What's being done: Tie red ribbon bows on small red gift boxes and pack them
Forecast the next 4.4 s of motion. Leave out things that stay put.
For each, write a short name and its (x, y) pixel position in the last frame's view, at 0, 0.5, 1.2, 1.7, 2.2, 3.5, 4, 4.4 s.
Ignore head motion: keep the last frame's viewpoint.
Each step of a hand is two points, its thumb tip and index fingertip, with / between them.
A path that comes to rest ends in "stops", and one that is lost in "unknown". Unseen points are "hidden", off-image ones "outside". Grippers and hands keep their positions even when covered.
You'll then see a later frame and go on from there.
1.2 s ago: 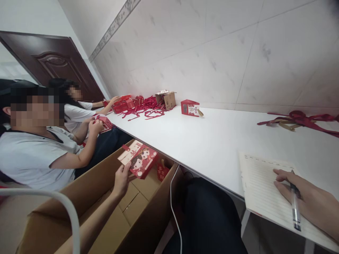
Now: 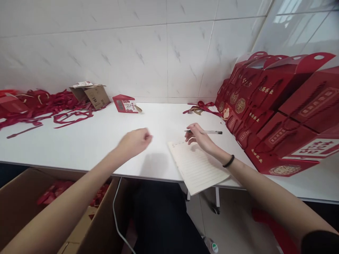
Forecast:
clear pen with black cap: (206, 132) (197, 131) (197, 131) (196, 131) (195, 133) (195, 134) (207, 123) (206, 124)
left hand: (148, 137)/(146, 141) (179, 142)/(179, 140) (176, 140)/(178, 141) (178, 145)/(179, 141) (176, 132)/(178, 135) (176, 142)/(177, 142) (167, 125)/(172, 123) (152, 125)/(155, 118)
right hand: (189, 127)/(188, 132) (179, 136)/(186, 140) (183, 138)/(190, 140) (182, 138)/(189, 140) (180, 138)/(188, 141) (182, 140)/(189, 142) (192, 125)/(200, 132) (191, 127)/(197, 133)

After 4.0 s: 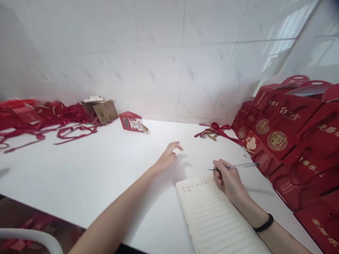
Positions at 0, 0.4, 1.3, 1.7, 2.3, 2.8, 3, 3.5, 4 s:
red window gift box with gold handle: (132, 123) (132, 123) (133, 123) (145, 128) (214, 180) (202, 178) (199, 179) (200, 182) (200, 183)
clear pen with black cap: (235, 167) (236, 169) (227, 165) (232, 170) (230, 188) stops
left hand: (176, 156)/(182, 154) (158, 151)/(162, 141) (148, 139)/(149, 135) (164, 128)/(163, 132) (213, 143)/(214, 127) (199, 157)/(207, 136) (200, 162)/(212, 141) (202, 156)/(206, 140) (202, 153)/(201, 152)
right hand: (210, 162)/(220, 172) (209, 165)/(217, 174) (204, 162)/(209, 168) (214, 160)/(213, 160) (235, 156)/(224, 152) (211, 148)/(208, 149) (214, 158)/(213, 159) (211, 158)/(213, 161) (210, 159)/(207, 157)

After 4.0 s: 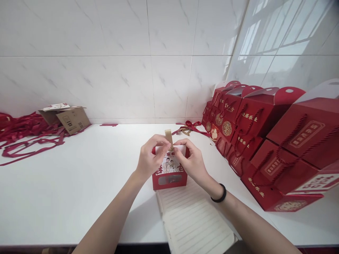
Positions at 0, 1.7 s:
left hand: (169, 144)/(168, 143) (162, 160)/(162, 135)
right hand: (176, 148)/(175, 147) (194, 141)/(190, 133)

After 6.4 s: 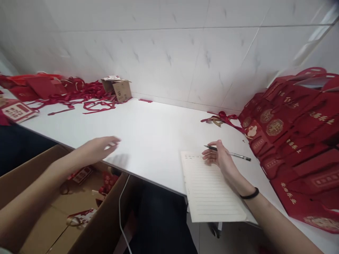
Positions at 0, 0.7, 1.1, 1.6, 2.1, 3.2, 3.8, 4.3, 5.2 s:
clear pen with black cap: (228, 152) (221, 153) (219, 153) (218, 153) (219, 153) (249, 137) (235, 139) (220, 132) (217, 103)
small red gift box with cord handles: hidden hidden hidden hidden hidden hidden (197, 111) (197, 111) (211, 109)
red satin ribbon: hidden hidden hidden hidden hidden hidden (198, 103) (198, 103) (213, 99)
left hand: (107, 154)/(109, 151) (197, 151)/(197, 153) (196, 151)/(197, 153) (196, 151)/(197, 153) (196, 151)/(197, 153) (191, 137)/(187, 139) (185, 134)/(185, 136) (182, 132)/(186, 131) (188, 137)/(191, 136)
right hand: (220, 138)/(213, 145) (200, 149)/(208, 156) (199, 151)/(208, 157) (199, 152)/(208, 157) (200, 152)/(208, 157) (242, 139)/(245, 122) (229, 138)/(225, 134) (213, 131)/(217, 131) (208, 103)/(217, 101)

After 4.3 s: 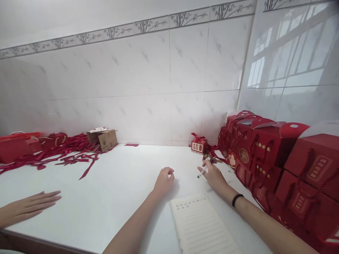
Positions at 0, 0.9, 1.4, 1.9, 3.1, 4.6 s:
clear pen with black cap: (206, 169) (196, 139) (189, 140) (200, 178) hidden (206, 185)
small red gift box with cord handles: (199, 146) (193, 146) (183, 144) (181, 184) (187, 176) (181, 170)
red satin ribbon: (198, 138) (192, 137) (182, 136) (179, 168) (187, 174) (187, 162)
left hand: (171, 175)/(174, 173) (178, 180)/(181, 177) (177, 179)/(179, 174) (161, 160)/(174, 164) (185, 186)/(180, 160) (174, 167)/(172, 159)
right hand: (200, 167)/(202, 167) (189, 140)/(196, 137) (183, 144)/(188, 136) (188, 188)/(192, 178) (196, 173)/(197, 175) (218, 159)/(222, 163)

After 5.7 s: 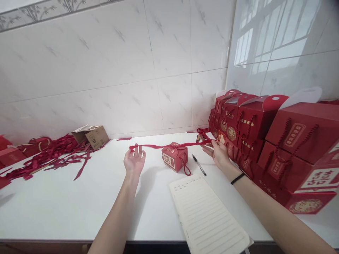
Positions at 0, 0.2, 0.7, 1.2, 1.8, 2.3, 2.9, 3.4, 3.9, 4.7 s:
small red gift box with cord handles: (175, 157) (173, 158) (153, 179) (137, 228) (142, 230) (152, 221) (154, 217) (154, 217) (154, 219) (151, 219)
red satin ribbon: (174, 146) (171, 147) (148, 159) (138, 211) (142, 223) (143, 203) (147, 199) (147, 197) (147, 196) (140, 199)
left hand: (133, 149)/(133, 151) (123, 141)/(124, 143) (115, 112)/(122, 108) (101, 155)/(101, 157) (141, 209)/(144, 209) (149, 193)/(150, 195) (146, 186)/(147, 194) (151, 188)/(151, 195) (141, 182)/(144, 178) (94, 174)/(102, 179)
right hand: (209, 139)/(213, 142) (200, 126)/(203, 127) (150, 111)/(150, 108) (135, 153)/(142, 157) (152, 196)/(151, 202) (155, 188)/(157, 195) (158, 187)/(158, 191) (155, 191)/(152, 191) (163, 209)/(170, 199) (189, 149)/(191, 151)

